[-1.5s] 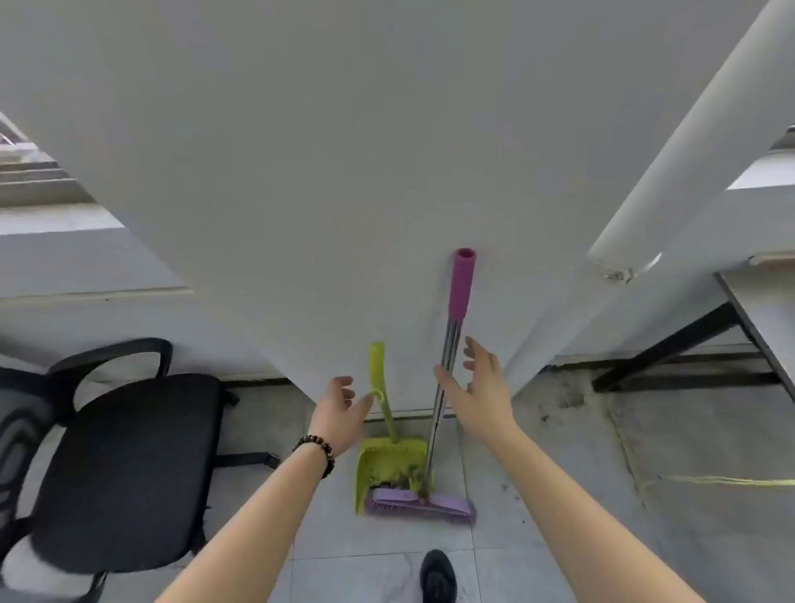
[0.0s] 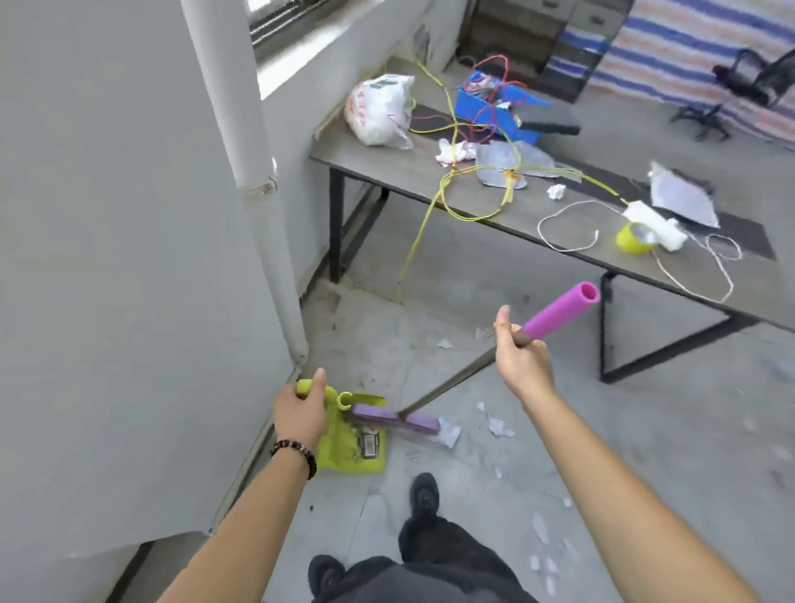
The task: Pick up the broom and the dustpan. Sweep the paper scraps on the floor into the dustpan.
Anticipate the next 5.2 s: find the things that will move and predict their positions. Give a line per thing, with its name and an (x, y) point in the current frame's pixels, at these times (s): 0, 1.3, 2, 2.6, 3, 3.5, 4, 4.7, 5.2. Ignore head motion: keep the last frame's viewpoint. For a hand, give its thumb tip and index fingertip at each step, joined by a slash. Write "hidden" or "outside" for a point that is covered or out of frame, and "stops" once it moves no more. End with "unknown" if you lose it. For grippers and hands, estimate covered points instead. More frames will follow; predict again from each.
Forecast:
purple broom with metal handle: (478, 366) (542, 475) (510, 554) (523, 513) outside (516, 588) outside outside outside
lime green long-handled dustpan: (350, 435) (410, 453) (412, 492) (413, 494) (407, 501) (404, 501) (398, 509) (390, 538) (390, 580)
large white paper scrap: (447, 434) (447, 434) (467, 464) (481, 472) (439, 514) (415, 521) stops
left hand: (324, 366)/(324, 395) (406, 414)/(387, 417) (376, 472)/(377, 465) (361, 492)/(344, 496) (354, 477)/(341, 481) (345, 474)/(332, 477) (352, 469)/(343, 466) (338, 497)/(328, 498) (321, 567)/(289, 588)
right hand: (504, 307)/(487, 340) (558, 472)/(551, 475) (503, 599)/outside (522, 554)/(511, 559) outside outside outside outside outside

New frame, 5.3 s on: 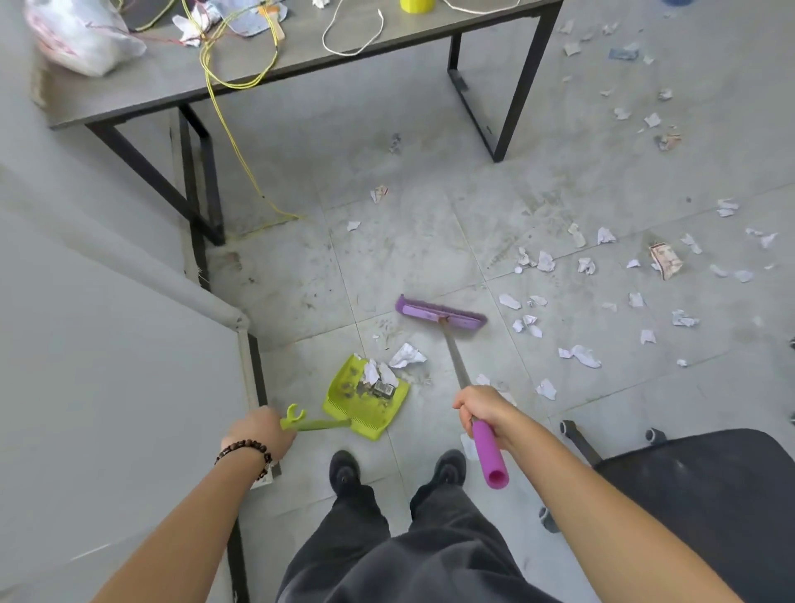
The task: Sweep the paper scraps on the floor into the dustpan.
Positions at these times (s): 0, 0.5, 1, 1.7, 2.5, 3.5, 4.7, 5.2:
purple broom with metal handle: (461, 370) (395, 434) (377, 388) (412, 467) (555, 503) (530, 577) (456, 547) (451, 478)
lime green long-handled dustpan: (364, 398) (324, 413) (305, 412) (304, 416) (434, 474) (449, 484) (394, 465) (373, 400)
large white paper scrap: (406, 357) (365, 400) (353, 402) (358, 403) (429, 445) (428, 447) (393, 433) (396, 381)
left hand: (298, 414)/(276, 440) (287, 448)/(283, 457) (250, 459)/(243, 463) (262, 447)/(258, 456) (347, 485)/(334, 492) (364, 488)/(359, 492) (321, 469)/(317, 476) (295, 419)/(292, 424)
right hand: (463, 411)/(457, 413) (423, 476)/(428, 469) (388, 416)/(385, 420) (441, 515)/(447, 541) (542, 536)/(538, 554) outside outside (458, 544)/(474, 552)

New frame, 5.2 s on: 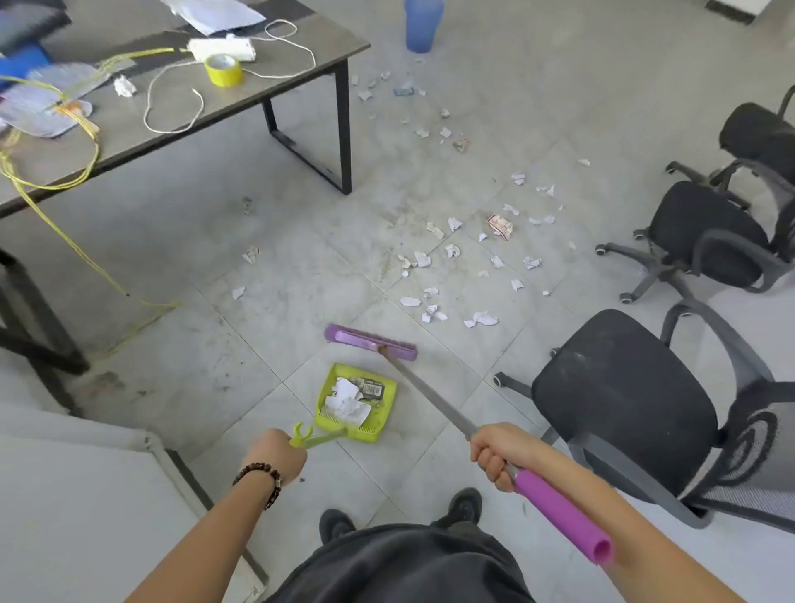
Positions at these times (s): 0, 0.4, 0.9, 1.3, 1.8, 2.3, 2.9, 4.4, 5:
purple broom with metal handle: (450, 413) (368, 335) (283, 209) (240, 165) (274, 231) (248, 212) (228, 212) (363, 191) (373, 166)
lime green long-handled dustpan: (354, 403) (279, 331) (224, 238) (204, 210) (185, 205) (174, 213) (152, 231) (288, 199) (314, 187)
large white paper scrap: (352, 409) (277, 337) (222, 241) (203, 213) (182, 207) (171, 216) (143, 232) hidden hidden
crumpled red-printed paper scrap: (251, 255) (251, 255) (251, 255) (251, 255) (251, 255) (205, 195) (168, 220) hidden hidden
crumpled gray paper scrap: (247, 205) (247, 205) (247, 205) (241, 202) (230, 197) (213, 188) hidden hidden hidden
left hand: (289, 458)/(289, 462) (233, 405)/(235, 411) (189, 293)/(189, 302) (178, 246)/(178, 250) (187, 223)/(179, 226) (158, 237)/(154, 238) (112, 250)/(110, 252) (230, 222)/(228, 224) (248, 205)/(249, 213)
right hand: (478, 460)/(493, 449) (390, 376)/(395, 366) (295, 234)/(294, 229) (249, 185)/(249, 185) (291, 253)/(291, 254) (260, 227)/(261, 238) (247, 214)/(246, 212) (362, 211)/(363, 216) (375, 182)/(378, 183)

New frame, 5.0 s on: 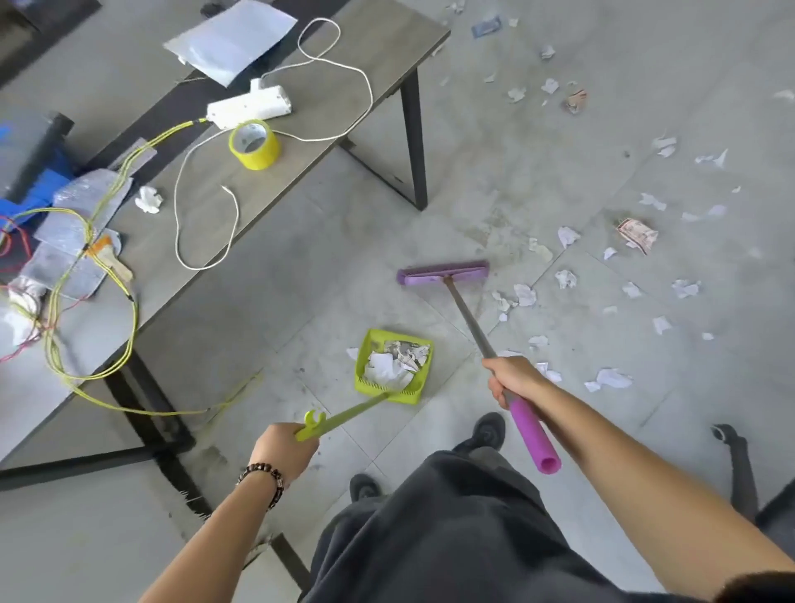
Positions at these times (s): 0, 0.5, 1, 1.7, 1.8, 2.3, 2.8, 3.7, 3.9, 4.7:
purple broom with metal handle: (481, 342) (345, 410) (316, 441) (316, 469) (328, 467) (422, 442) (591, 326) (505, 319) (498, 312) (485, 335)
lime green long-handled dustpan: (393, 368) (267, 415) (244, 432) (230, 470) (229, 469) (312, 374) (468, 299) (450, 240) (438, 233) (447, 253)
left hand: (306, 442)/(311, 452) (202, 462)/(201, 468) (185, 466)/(180, 468) (172, 503)/(165, 505) (176, 494)/(172, 497) (251, 410)/(252, 417) (385, 321)/(386, 327) (395, 243)/(397, 241) (388, 234)/(389, 230) (394, 227)/(392, 225)
right hand: (484, 363)/(495, 392) (361, 436)/(347, 465) (341, 446)/(331, 469) (342, 478)/(333, 499) (355, 471)/(351, 488) (431, 449)/(431, 472) (576, 346)/(576, 353) (497, 345)/(491, 365) (485, 333)/(474, 346) (491, 352)/(480, 362)

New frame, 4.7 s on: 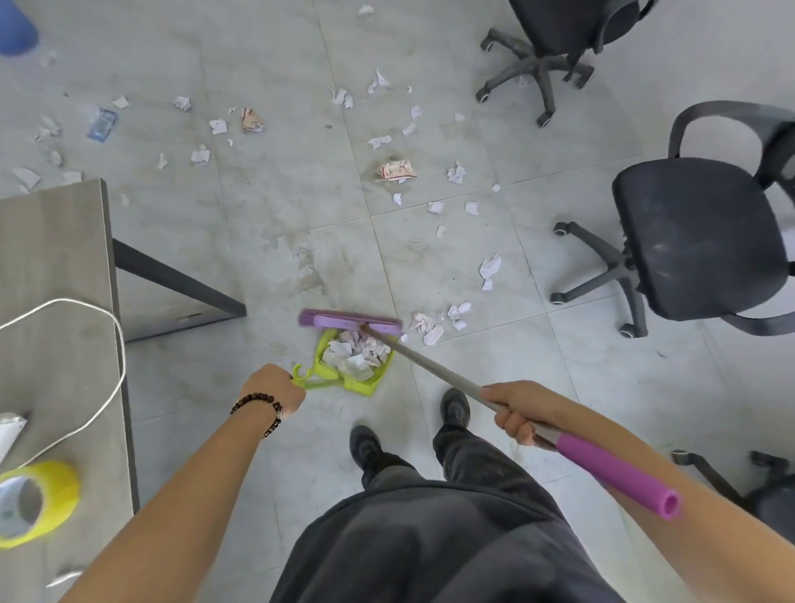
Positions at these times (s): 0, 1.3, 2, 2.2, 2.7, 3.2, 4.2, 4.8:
purple broom with metal handle: (460, 383) (505, 374) (516, 402) (502, 377) (492, 403) (475, 391) (473, 412) (527, 255)
lime green long-handled dustpan: (353, 359) (408, 362) (404, 376) (404, 375) (384, 391) (367, 398) (351, 395) (417, 252)
left hand: (287, 396)/(287, 400) (351, 399)/(354, 399) (349, 403)/(352, 406) (348, 405)/(351, 407) (329, 412)/(330, 415) (311, 433)/(315, 433) (299, 428)/(301, 431) (346, 303)/(346, 300)
right hand: (483, 392)/(478, 402) (512, 408)/(510, 402) (538, 429)/(564, 429) (519, 410)/(542, 408) (490, 441)/(490, 438) (492, 416)/(512, 414) (491, 435)/(513, 432) (526, 292)/(534, 280)

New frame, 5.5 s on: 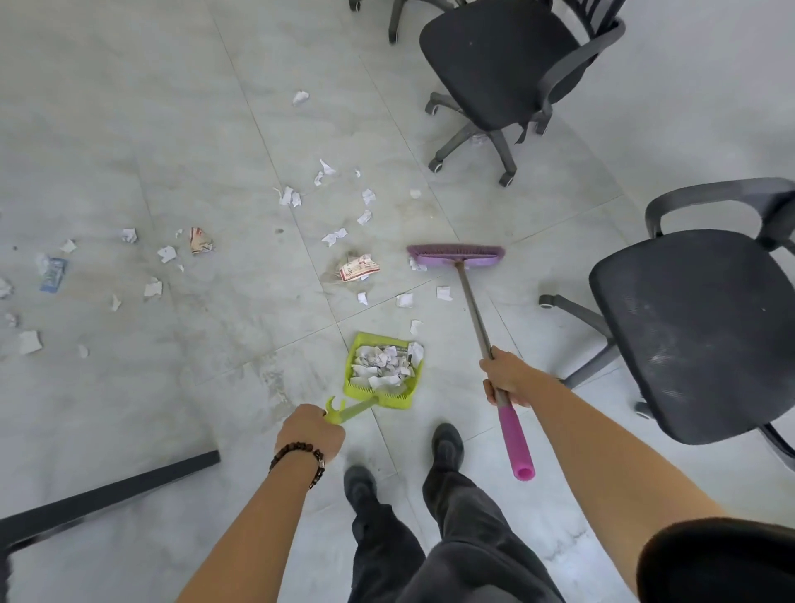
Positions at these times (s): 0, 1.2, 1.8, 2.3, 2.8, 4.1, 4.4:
purple broom with metal handle: (484, 342) (412, 447) (399, 431) (388, 326) (362, 231) (402, 323) (400, 384)
lime green long-handled dustpan: (383, 372) (337, 383) (299, 416) (285, 374) (323, 312) (303, 379) (311, 374)
crushed red and white carton: (358, 267) (358, 267) (358, 267) (358, 267) (358, 267) (358, 267) (343, 322)
left hand: (323, 434)/(325, 436) (285, 405)/(282, 406) (240, 453)/(231, 458) (231, 426)/(229, 424) (270, 401)/(272, 398) (257, 438)/(250, 435) (259, 434)/(257, 433)
right hand: (489, 366)/(483, 365) (433, 510)/(419, 488) (415, 461)/(415, 455) (403, 357)/(399, 353) (378, 257)/(375, 254) (417, 345)/(411, 355) (411, 447)/(413, 442)

